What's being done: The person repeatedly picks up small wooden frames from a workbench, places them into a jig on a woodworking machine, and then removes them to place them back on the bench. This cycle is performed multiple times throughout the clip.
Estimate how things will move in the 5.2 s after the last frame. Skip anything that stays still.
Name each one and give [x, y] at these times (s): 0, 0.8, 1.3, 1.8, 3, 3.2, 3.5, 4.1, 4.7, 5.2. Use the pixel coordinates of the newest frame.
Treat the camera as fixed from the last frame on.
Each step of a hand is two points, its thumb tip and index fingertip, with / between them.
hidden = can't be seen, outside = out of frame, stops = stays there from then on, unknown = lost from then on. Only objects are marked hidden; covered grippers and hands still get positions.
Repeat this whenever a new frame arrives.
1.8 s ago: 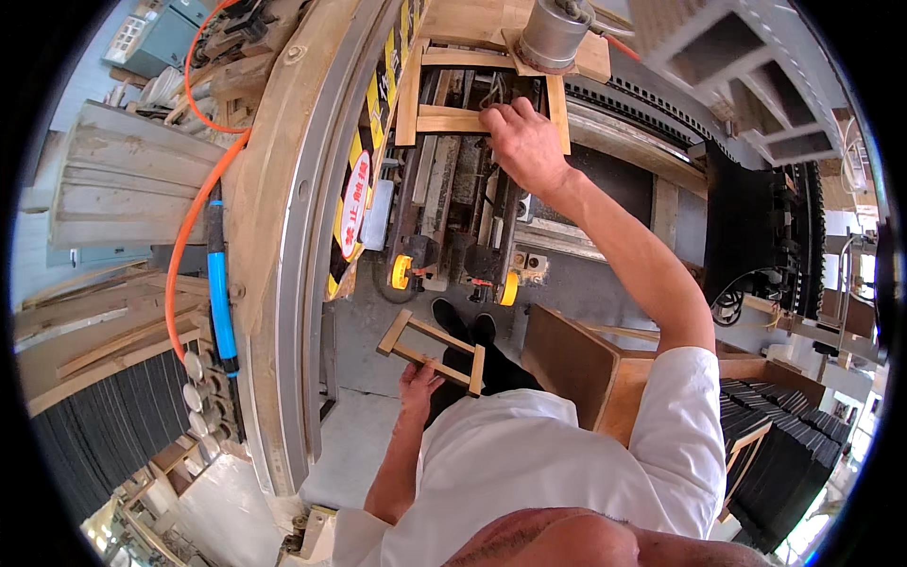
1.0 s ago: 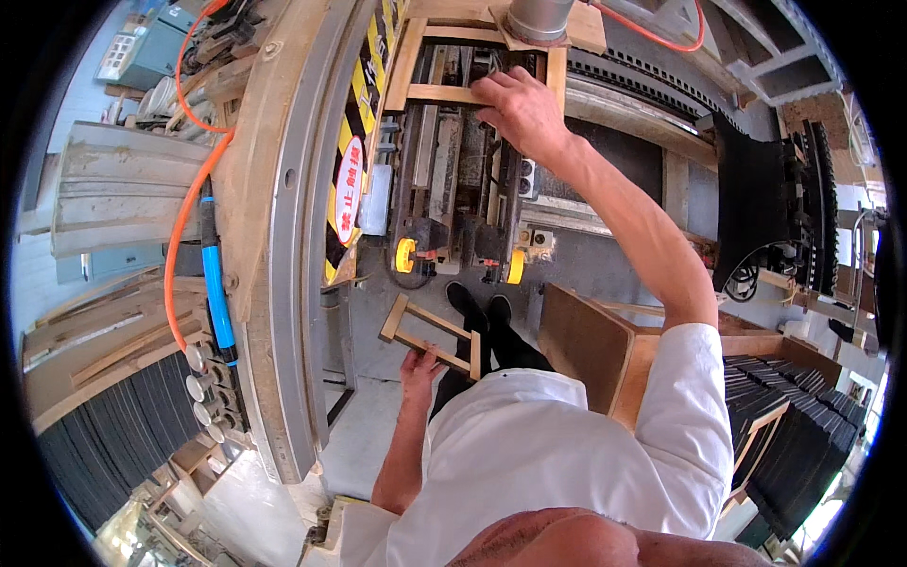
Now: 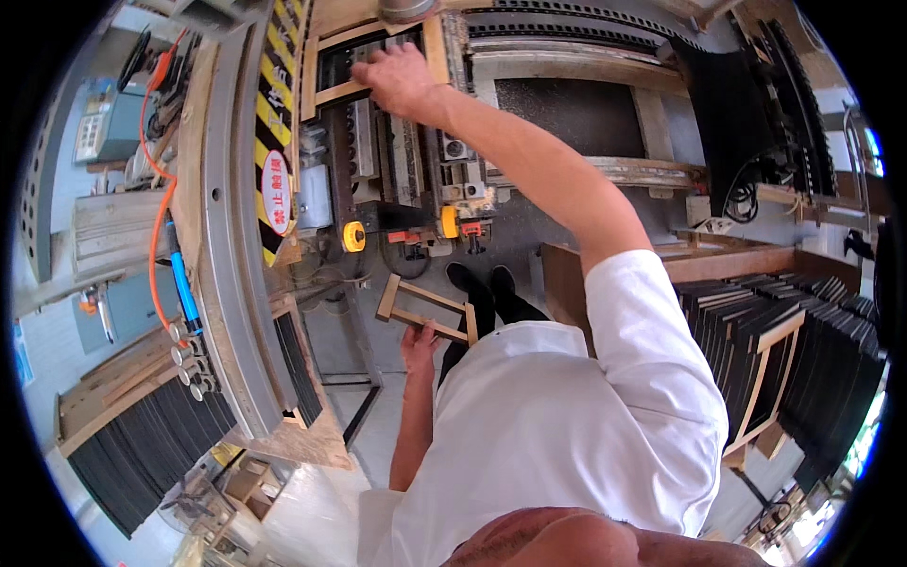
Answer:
small wooden frame: [428, 310] [432, 315] [427, 313] [422, 326] [350, 429] [311, 449] [280, 419] [276, 400] [273, 414] [273, 414]
small wooden frame: [373, 61] [377, 61] [371, 59] [366, 53] [367, 60] [351, 68] [369, 86] stops
left hand: [430, 324]/[428, 321] [430, 326]/[426, 322] [431, 318]/[430, 316] [433, 326]/[426, 323] [361, 424]/[359, 418] [321, 448]/[320, 441] [285, 426]/[284, 420] [284, 401]/[287, 399] [388, 364]/[384, 353] [411, 200]/[411, 188]
right hand: [381, 88]/[366, 77] [387, 90]/[377, 82] [391, 81]/[388, 82] [394, 79]/[379, 69] [392, 68]/[386, 53] [367, 81]/[366, 60] [357, 212]/[356, 206] [456, 311]/[458, 304] [658, 359]/[674, 353] [753, 390]/[760, 387]

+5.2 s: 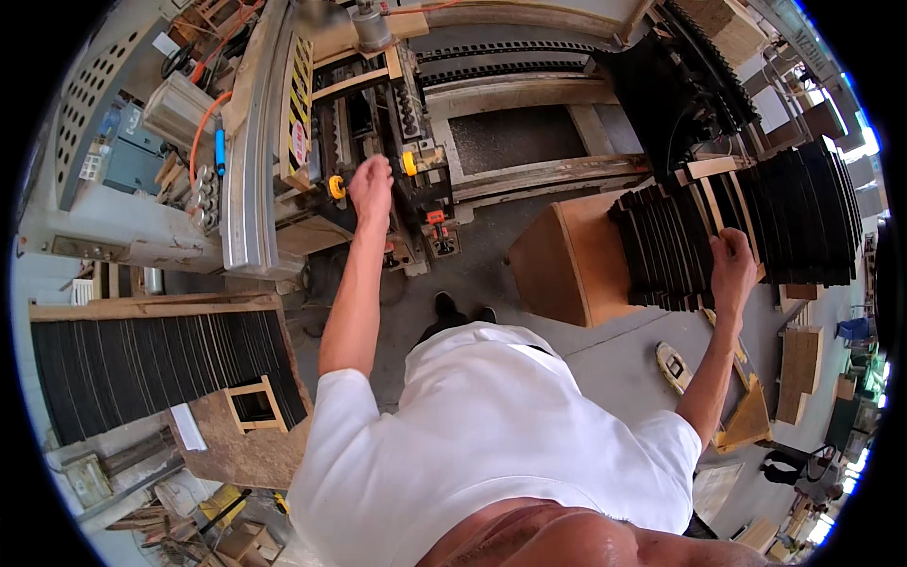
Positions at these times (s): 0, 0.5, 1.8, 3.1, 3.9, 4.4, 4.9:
small wooden frame: [351, 71] [356, 73] [360, 151] [343, 268] [353, 315] [314, 432] [260, 417]
small wooden frame: [724, 215] [622, 124] [357, 88] [346, 71] [341, 73] [342, 71] [352, 78]
left hand: [380, 159]/[381, 158] [347, 87]/[359, 98] [370, 191]/[366, 181] [354, 304]/[348, 296] [366, 327]/[359, 322] [330, 438]/[324, 433] [268, 434]/[266, 429]
right hand: [718, 237]/[725, 235] [627, 189]/[633, 175] [373, 112]/[368, 102] [359, 91]/[349, 76] [365, 83]/[353, 64] [363, 83]/[357, 63] [346, 143]/[340, 133]

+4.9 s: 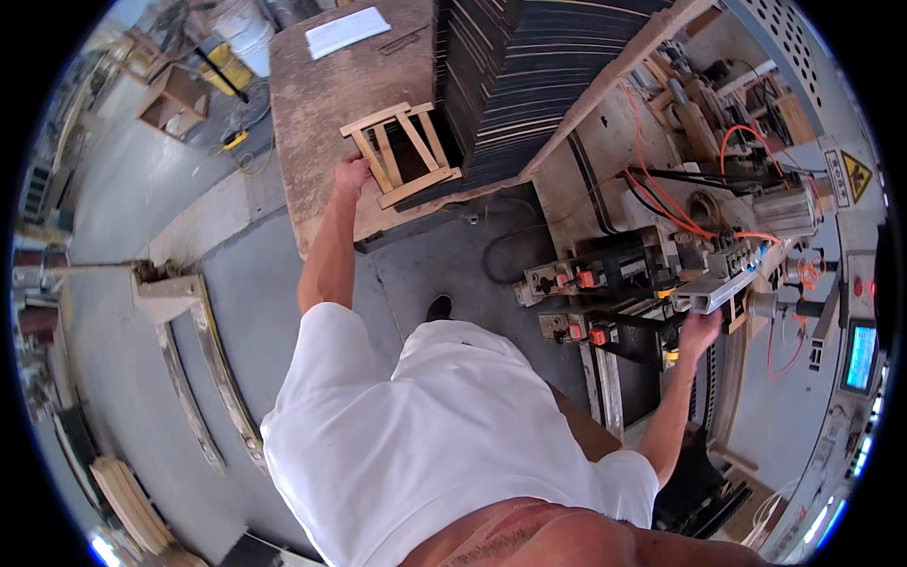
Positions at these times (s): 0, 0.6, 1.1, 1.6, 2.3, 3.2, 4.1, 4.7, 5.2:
small wooden frame: [395, 155] [418, 150] stops
small wooden frame: [735, 309] [735, 309] [735, 309] [735, 309] [729, 284] [710, 308] [660, 343] [635, 331] [611, 322]
small wooden frame: outside outside [615, 566] [622, 552] [685, 450] [717, 303] [731, 285] stops
left hand: [365, 159]/[369, 154] [384, 163]/[373, 159] [526, 299]/[531, 292] [663, 329]/[661, 322] [718, 273]/[706, 267] [682, 301]/[686, 297] [616, 338]/[624, 327] [592, 326]/[601, 317] [570, 319]/[576, 307]
right hand: [696, 299]/[703, 293] [633, 345]/[638, 344] [656, 524]/[662, 530] outside [677, 476]/[683, 477] [699, 320]/[704, 321] [711, 297]/[713, 294] [718, 293]/[717, 289] [714, 289]/[717, 282]

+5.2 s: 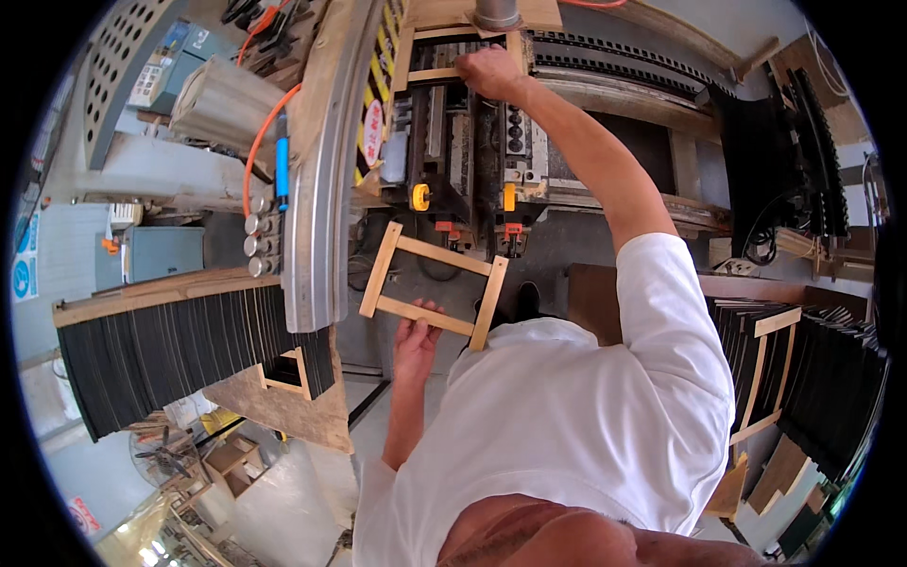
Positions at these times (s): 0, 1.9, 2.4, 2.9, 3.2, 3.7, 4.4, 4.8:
small wooden frame: [434, 286] [293, 392] [293, 346] [279, 373] stops
small wooden frame: [458, 55] [440, 75] [458, 90] [458, 90] [458, 90] [458, 90] [459, 59] [462, 89]
small wooden frame: [767, 376] [767, 376] [767, 376] [767, 376] [767, 376] [770, 367] [773, 294] [572, 122]
left hand: [422, 322]/[420, 303] [297, 411]/[295, 402] [291, 365]/[292, 369] [361, 363]/[351, 355] [441, 349]/[437, 333] [489, 279]/[488, 267] [457, 71]/[463, 80] [471, 111]/[477, 109]
right hand: [474, 79]/[465, 72] [458, 81]/[468, 62] [473, 249]/[479, 242] [493, 266]/[496, 258] [574, 338]/[579, 314] [746, 398]/[756, 397] [750, 365]/[757, 359] [595, 183]/[594, 176]

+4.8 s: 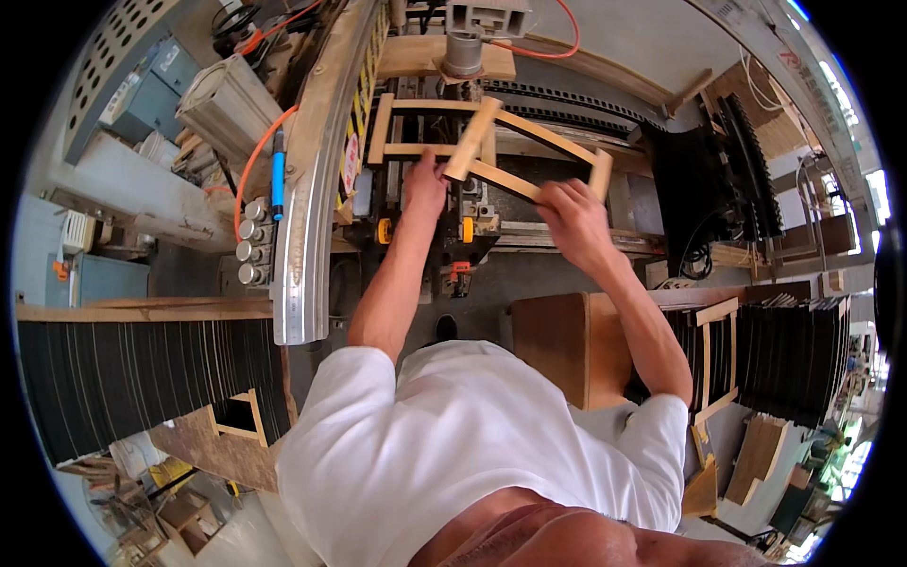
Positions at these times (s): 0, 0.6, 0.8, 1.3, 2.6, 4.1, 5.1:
small wooden frame: [431, 129] [431, 156] [431, 166] [440, 260] [381, 331] [260, 459] [223, 416]
small wooden frame: [529, 159] [437, 142] [442, 117] [432, 97] [430, 97] [409, 120] [440, 116]
left hand: [432, 152]/[436, 151] [435, 178]/[434, 167] [428, 197]/[425, 185] [424, 306]/[418, 288] [373, 357]/[368, 346] [270, 469]/[265, 459] [268, 404]/[245, 402]
right hand: [549, 210]/[549, 203] [456, 175]/[454, 165] [455, 152]/[452, 141] [442, 125]/[435, 119] [438, 121]/[433, 106] [412, 132]/[427, 121] [436, 311]/[444, 306]

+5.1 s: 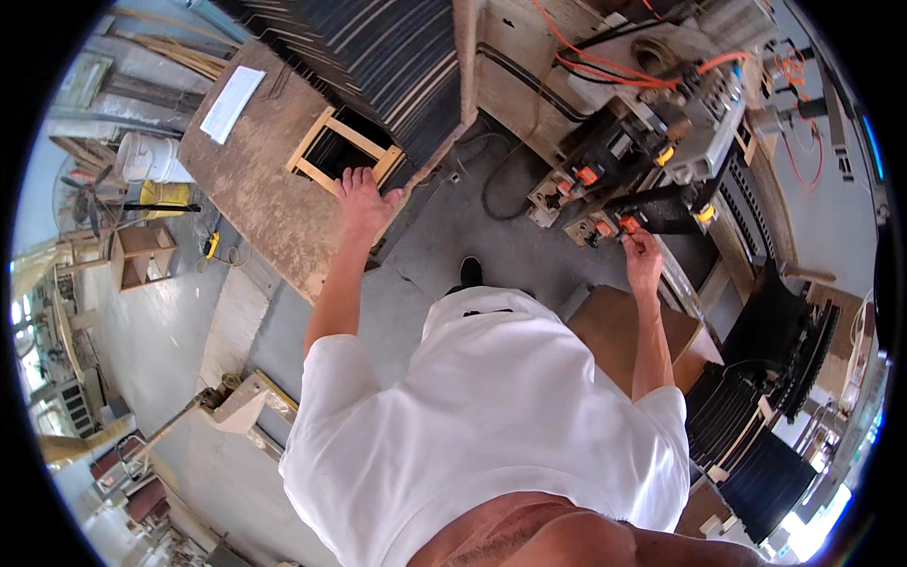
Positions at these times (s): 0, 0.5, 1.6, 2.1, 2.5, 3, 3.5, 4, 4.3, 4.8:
small wooden frame: [745, 142] [745, 142] [745, 142] [730, 137] [730, 154] [729, 178] [712, 214] [698, 216] [675, 217] [643, 220]
small wooden frame: [743, 437] [743, 437] [765, 405] [761, 227] [712, 143] [720, 125] [716, 106] stops
left hand: [385, 186]/[362, 166] [371, 179]/[355, 162] [716, 124]/[699, 123] [693, 139]/[688, 140] [691, 165]/[693, 158] [672, 183]/[672, 171] [652, 229]/[652, 212] [637, 234]/[640, 217] [617, 238]/[619, 222] [588, 234]/[589, 221]
right hand: [627, 238]/[632, 239] [659, 305]/[664, 302] [739, 429]/[746, 429] [751, 270]/[758, 266] [713, 178]/[720, 171] [719, 157]/[723, 149] [715, 134]/[716, 124] [712, 127]/[715, 119] [711, 123]/[715, 108] [712, 125]/[724, 113]

